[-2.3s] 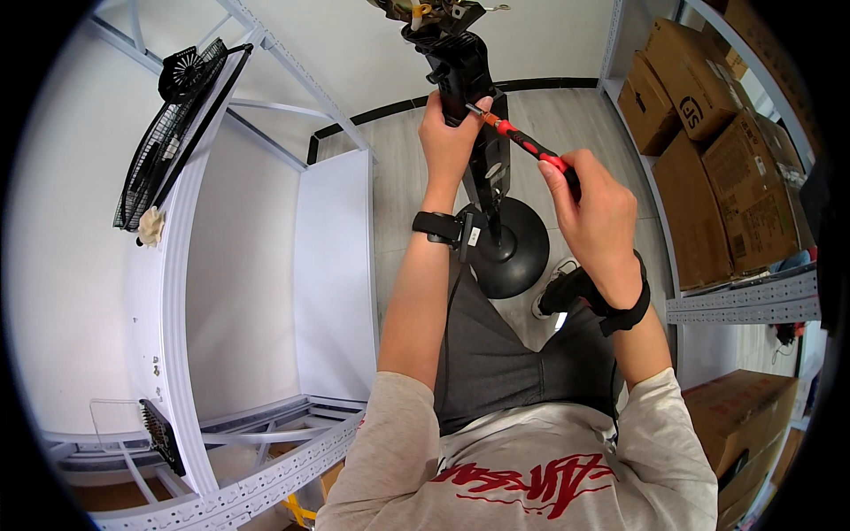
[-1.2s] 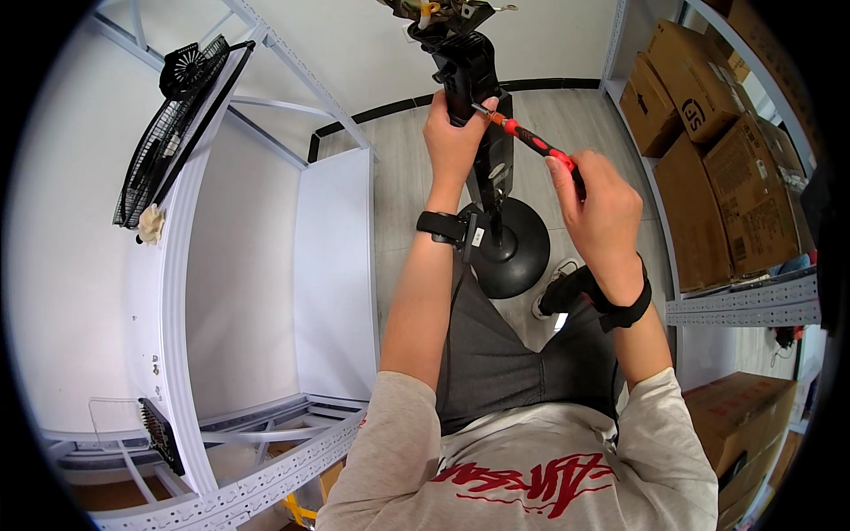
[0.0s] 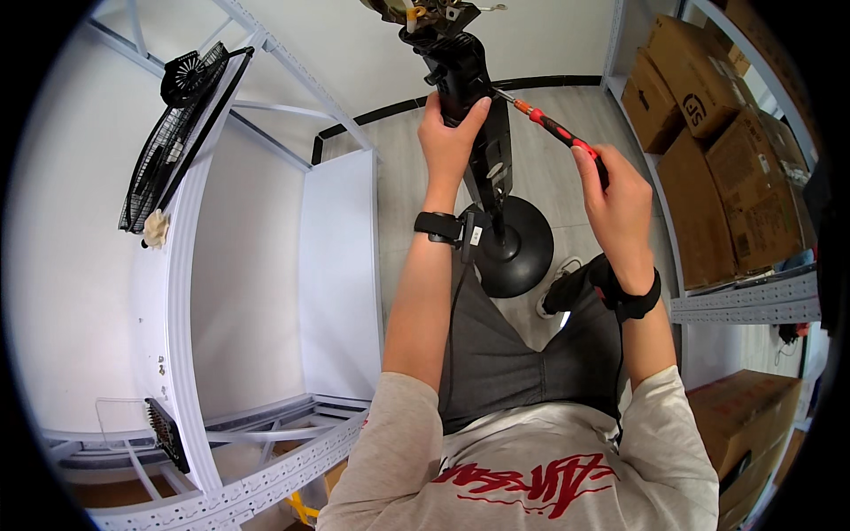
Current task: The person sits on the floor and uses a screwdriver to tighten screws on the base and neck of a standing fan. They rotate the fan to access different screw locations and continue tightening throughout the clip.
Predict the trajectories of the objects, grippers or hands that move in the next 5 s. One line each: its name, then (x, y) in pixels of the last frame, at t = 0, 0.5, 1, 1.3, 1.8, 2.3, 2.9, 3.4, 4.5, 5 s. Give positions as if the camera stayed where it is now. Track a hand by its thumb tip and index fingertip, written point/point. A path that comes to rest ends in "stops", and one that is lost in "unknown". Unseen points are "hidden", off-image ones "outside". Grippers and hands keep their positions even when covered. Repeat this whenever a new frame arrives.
red and black screwdriver: (555, 129) (546, 127) (545, 122) (546, 123) (545, 123) (554, 120) (547, 122) (547, 131) (550, 122) (565, 160)
left hand: (488, 100)/(464, 96) (487, 101)/(463, 97) (485, 102)/(461, 98) (486, 100)/(462, 97) (486, 103)/(462, 98) (487, 102)/(463, 99) (486, 104)/(462, 98) (486, 103)/(463, 97) (486, 102)/(463, 96) (495, 145)/(453, 116)
right hand: (576, 152)/(588, 159) (565, 153)/(579, 152) (564, 149)/(580, 144) (567, 149)/(582, 149) (564, 150)/(581, 145) (575, 143)/(583, 125) (568, 149)/(576, 133) (564, 158)/(575, 145) (569, 144)/(582, 132) (582, 185)/(592, 173)

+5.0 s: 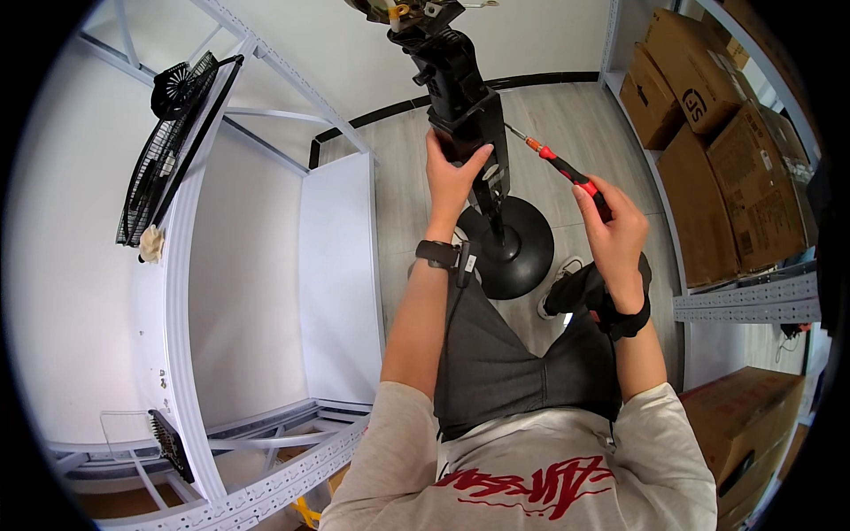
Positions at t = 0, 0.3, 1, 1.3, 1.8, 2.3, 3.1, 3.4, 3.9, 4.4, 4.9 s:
red and black screwdriver: (560, 165) (559, 143) (537, 128) (538, 127) (538, 122) (535, 122) (535, 120) (530, 118) (539, 146) (518, 156) (510, 147)
black standing fan with exposed motor: (473, 133) (469, 126) (462, 122) (460, 121) (458, 122) (448, 115) (457, 120) (457, 120) (467, 127) (469, 135) (469, 137)
left hand: (489, 150)/(446, 121) (481, 123)/(427, 95) (476, 101)/(410, 84) (469, 106)/(423, 92) (466, 101)/(459, 77) (466, 103)/(425, 102) (469, 131)/(429, 109) (463, 123)/(437, 114) (469, 107)/(433, 88) (474, 101)/(439, 89) (481, 104)/(438, 91)
right hand: (579, 191)/(589, 178) (578, 172)/(588, 157) (558, 155)/(568, 139) (555, 154)/(566, 137) (551, 146)/(566, 141) (544, 140)/(567, 150) (545, 142)/(568, 151) (551, 128)/(559, 165) (561, 169)/(576, 185) (539, 182)/(558, 191) (526, 172)/(549, 174)

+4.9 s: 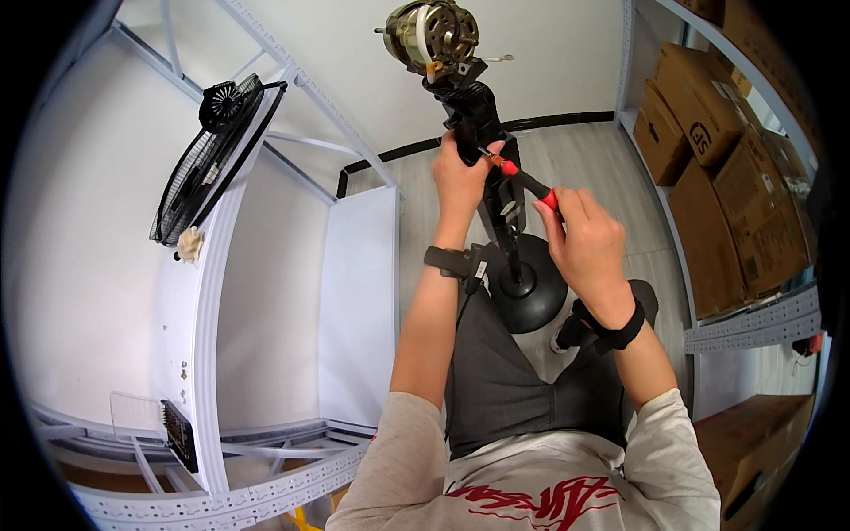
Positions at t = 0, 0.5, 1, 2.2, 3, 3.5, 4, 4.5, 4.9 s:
red and black screwdriver: (526, 182) (524, 182) (525, 181) (533, 241) (528, 236) stops
left hand: (503, 144)/(466, 131) (502, 143)/(465, 130) (498, 141)/(460, 128) (503, 196)/(480, 184) stops
right hand: (539, 204)/(559, 206) (541, 197)/(561, 218) (541, 189)/(545, 221) (545, 259)/(558, 264) (539, 254)/(550, 249) (534, 249)/(549, 246) (536, 247)/(551, 241) (538, 248)/(553, 247) (535, 250)/(552, 257)

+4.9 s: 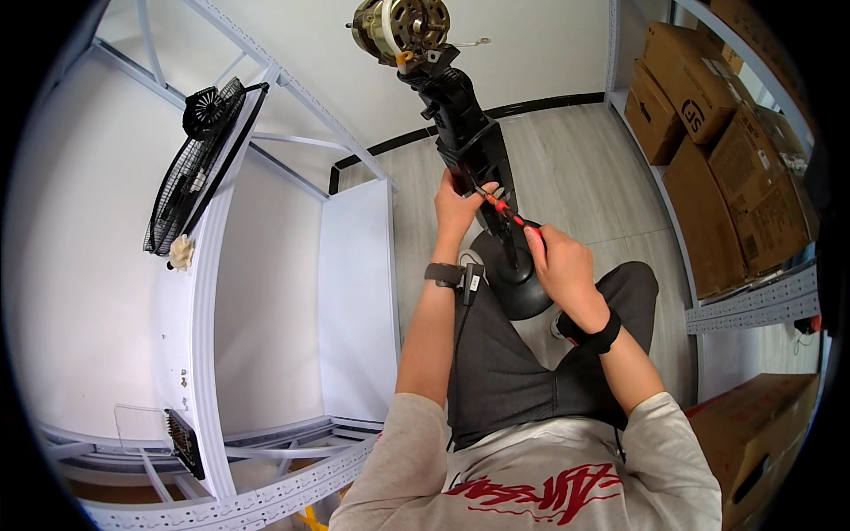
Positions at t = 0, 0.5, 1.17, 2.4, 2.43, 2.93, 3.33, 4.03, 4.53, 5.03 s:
red and black screwdriver: (514, 218) (513, 221) (512, 220) (515, 217) (515, 217) (514, 218) (536, 219) (544, 186) stops
right hand: (527, 236)/(544, 243) (525, 242)/(544, 242) (523, 237)/(542, 241) (522, 236)/(542, 235) (521, 237)/(541, 232) (522, 233)/(542, 243) (547, 237)/(562, 244) (556, 204)/(567, 204) (556, 203)/(563, 190) (550, 200)/(560, 210)

